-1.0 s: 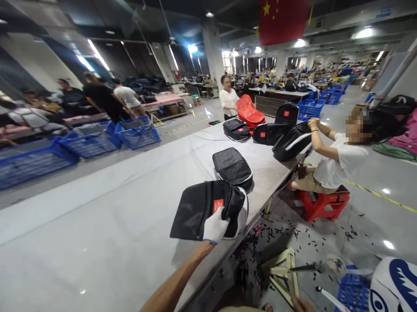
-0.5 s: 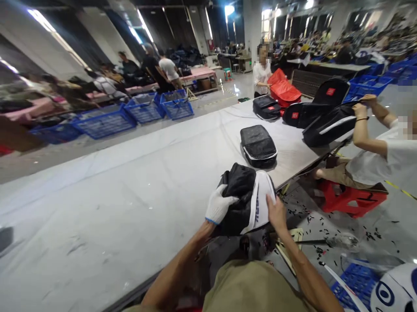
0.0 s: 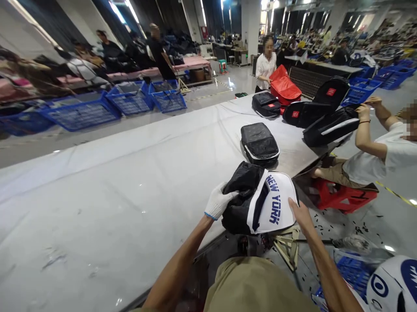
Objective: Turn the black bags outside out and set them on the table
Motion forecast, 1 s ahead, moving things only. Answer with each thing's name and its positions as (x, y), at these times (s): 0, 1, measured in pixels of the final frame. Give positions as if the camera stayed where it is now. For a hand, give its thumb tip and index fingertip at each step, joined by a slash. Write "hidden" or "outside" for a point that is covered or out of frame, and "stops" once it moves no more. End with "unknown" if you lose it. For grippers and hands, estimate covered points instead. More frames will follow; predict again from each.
left hand: (239, 192)/(236, 187) (243, 176)/(246, 176)
right hand: (290, 197)/(288, 201) (272, 195)/(273, 177)

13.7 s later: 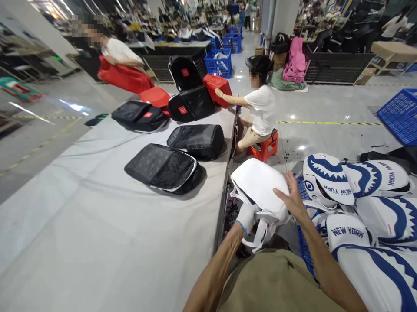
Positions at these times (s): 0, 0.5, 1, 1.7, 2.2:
white NEW YORK shark backpack with black lining: (261, 192) (259, 196) (290, 195) outside (384, 220)
left hand: (262, 210)/(260, 202) (264, 209)/(261, 204) (289, 233)/(289, 223) (251, 231)/(247, 218) (261, 256)/(256, 247)
right hand: (274, 189)/(288, 173) (272, 188)/(278, 185) (308, 185)/(311, 193) unknown

